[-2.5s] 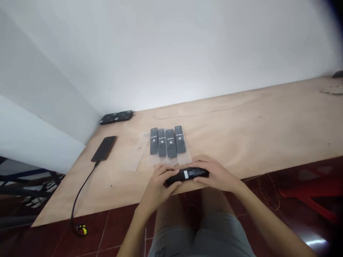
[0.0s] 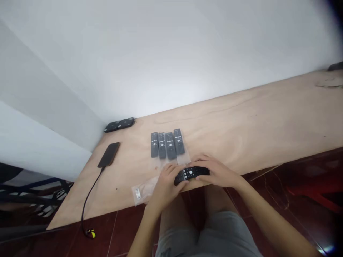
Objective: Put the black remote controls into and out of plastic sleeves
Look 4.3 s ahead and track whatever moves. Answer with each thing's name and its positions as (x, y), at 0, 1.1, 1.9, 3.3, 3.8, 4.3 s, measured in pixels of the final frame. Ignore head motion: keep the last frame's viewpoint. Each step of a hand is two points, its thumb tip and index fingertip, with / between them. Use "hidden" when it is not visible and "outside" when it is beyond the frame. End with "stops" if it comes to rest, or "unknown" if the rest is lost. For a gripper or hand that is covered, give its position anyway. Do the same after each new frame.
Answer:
black remote control: (192, 173) (178, 175) (201, 168) (186, 139) stops
clear plastic sleeve: (155, 186) (181, 174) (205, 167) (186, 142) stops
left hand: (186, 180)/(187, 166) (191, 176)/(192, 157) (190, 177)/(192, 162) (161, 165)/(164, 164) (163, 166)/(163, 157) (170, 171)/(169, 161)
right hand: (196, 178)/(187, 168) (196, 164)/(194, 152) (212, 157)/(216, 158) (196, 152)/(193, 149) (190, 163)/(186, 160) (190, 165)/(185, 158)

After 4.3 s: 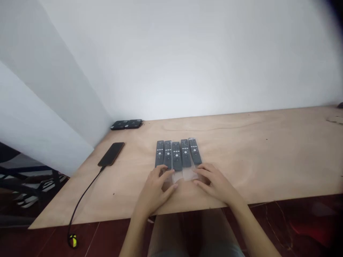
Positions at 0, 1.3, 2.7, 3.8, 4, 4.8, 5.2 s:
black remote control: (160, 153) (160, 153) (168, 190) (170, 187) (171, 188) stops
clear plastic sleeve: (160, 156) (160, 156) (175, 190) (176, 186) (176, 186) (175, 186) (173, 188)
left hand: (174, 184)/(175, 172) (174, 181)/(177, 166) (164, 194)/(168, 184) (167, 191)/(170, 181) (167, 192)/(170, 182) (167, 192)/(170, 183) (165, 194)/(171, 183)
right hand: (197, 181)/(192, 172) (194, 190)/(189, 167) (196, 195)/(197, 193) (198, 180)/(193, 183) (194, 180)/(191, 187) (191, 180)/(189, 191) (183, 187)/(184, 189)

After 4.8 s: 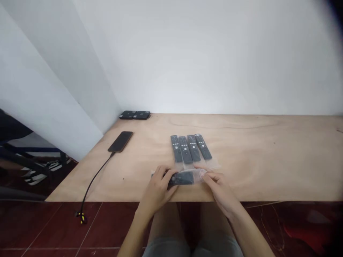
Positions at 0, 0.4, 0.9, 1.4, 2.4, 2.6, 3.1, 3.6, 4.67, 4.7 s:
black remote control: (178, 178) (180, 179) (192, 178) (217, 183) (167, 171) (165, 167) (166, 149) stops
black remote control: (176, 148) (176, 148) (176, 148) (176, 148) (176, 148) (176, 148) (176, 148) (178, 161) (189, 184) (189, 184)
clear plastic sleeve: (182, 177) (180, 179) (185, 178) (159, 177) (147, 163) (150, 156) (154, 150) stops
clear plastic sleeve: (177, 152) (177, 152) (177, 152) (177, 152) (177, 152) (177, 152) (177, 152) (179, 164) (195, 184) (195, 184)
left hand: (175, 182)/(179, 173) (173, 183)/(179, 173) (178, 186)/(179, 172) (155, 172)/(154, 162) (150, 181)/(152, 176) (151, 172)/(153, 168) (153, 166)/(155, 159) (155, 168)/(158, 158) (186, 192)/(187, 180) (187, 191)/(187, 180)
right hand: (200, 172)/(197, 182) (192, 178)/(192, 180) (210, 173)/(209, 175) (234, 180)/(230, 177) (172, 187)/(170, 190) (169, 187)/(163, 184) (163, 171)/(160, 159) (178, 184)/(174, 177) (215, 181)/(214, 184) (215, 180)/(214, 184)

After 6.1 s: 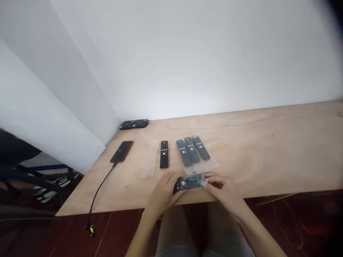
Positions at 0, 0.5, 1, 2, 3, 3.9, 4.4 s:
black remote control: (189, 183) (189, 183) (191, 183) (199, 187) (174, 151) stops
clear plastic sleeve: (191, 182) (191, 182) (191, 183) (150, 194) (160, 191) (168, 194) (181, 179)
left hand: (184, 189)/(185, 178) (185, 190)/(186, 178) (187, 191)/(186, 180) (139, 194)/(142, 197) (150, 191)/(153, 184) (153, 190)/(152, 176) (159, 178)/(158, 173)
right hand: (201, 181)/(201, 184) (203, 181)/(201, 183) (206, 178)/(205, 184) (209, 191)/(209, 187) (175, 183)/(170, 182) (182, 192)/(178, 188) (188, 179)/(190, 185)

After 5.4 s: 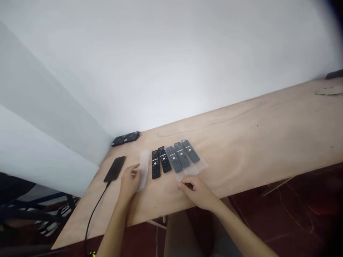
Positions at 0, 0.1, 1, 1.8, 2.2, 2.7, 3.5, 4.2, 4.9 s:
black remote control: (174, 159) (174, 159) (175, 161) (176, 187) (177, 187) (176, 188) (191, 183) (174, 162) (170, 158)
clear plastic sleeve: (176, 163) (176, 163) (176, 164) (182, 184) (182, 184) (178, 187) (155, 203) (155, 188) (161, 203)
left hand: (141, 168)/(140, 166) (141, 168)/(141, 164) (165, 180)/(169, 173) (168, 193)/(170, 179) (168, 193)/(171, 181) (169, 195)/(172, 184) (137, 210)/(140, 208) (144, 196)/(146, 195) (142, 205)/(140, 204)
right hand: (180, 184)/(188, 194) (180, 184)/(188, 193) (179, 183)/(175, 175) (205, 180)/(202, 175) (199, 178)/(198, 183) (189, 183)/(191, 186) (203, 183)/(205, 182) (180, 169)/(178, 170) (172, 192)/(182, 201)

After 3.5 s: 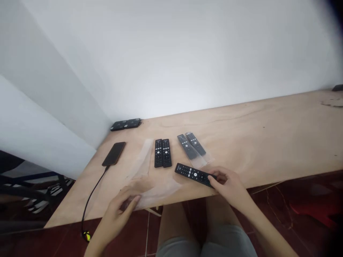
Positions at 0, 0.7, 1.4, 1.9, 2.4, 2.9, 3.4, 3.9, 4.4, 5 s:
black remote control: (196, 175) (178, 153) (175, 148) stops
black remote control: (187, 146) (187, 146) (187, 146) (187, 146) (187, 146) (187, 146) (187, 146) (194, 155) (200, 184) (184, 178)
clear plastic sleeve: (156, 191) (157, 177) (165, 191) (176, 169) (141, 156) (146, 159) (145, 162) stops
clear plastic sleeve: (190, 151) (190, 151) (190, 151) (190, 151) (190, 151) (190, 151) (190, 151) (195, 157) (202, 183) (191, 176)
left hand: (138, 196)/(141, 195) (146, 183)/(148, 182) (145, 192)/(142, 191) (157, 179)/(155, 171) (139, 159)/(137, 155) (146, 159)/(146, 154) (179, 170)/(180, 158) (180, 172)/(182, 163) (193, 192)/(195, 177) (177, 184)/(180, 171)
right hand: (209, 176)/(210, 175) (184, 160)/(182, 161) (178, 181)/(187, 191) (193, 169)/(198, 182) (188, 175)/(193, 186) (188, 173)/(194, 186) (191, 167)/(188, 168) (202, 169)/(199, 168) (212, 190)/(207, 187) (214, 169)/(213, 171)

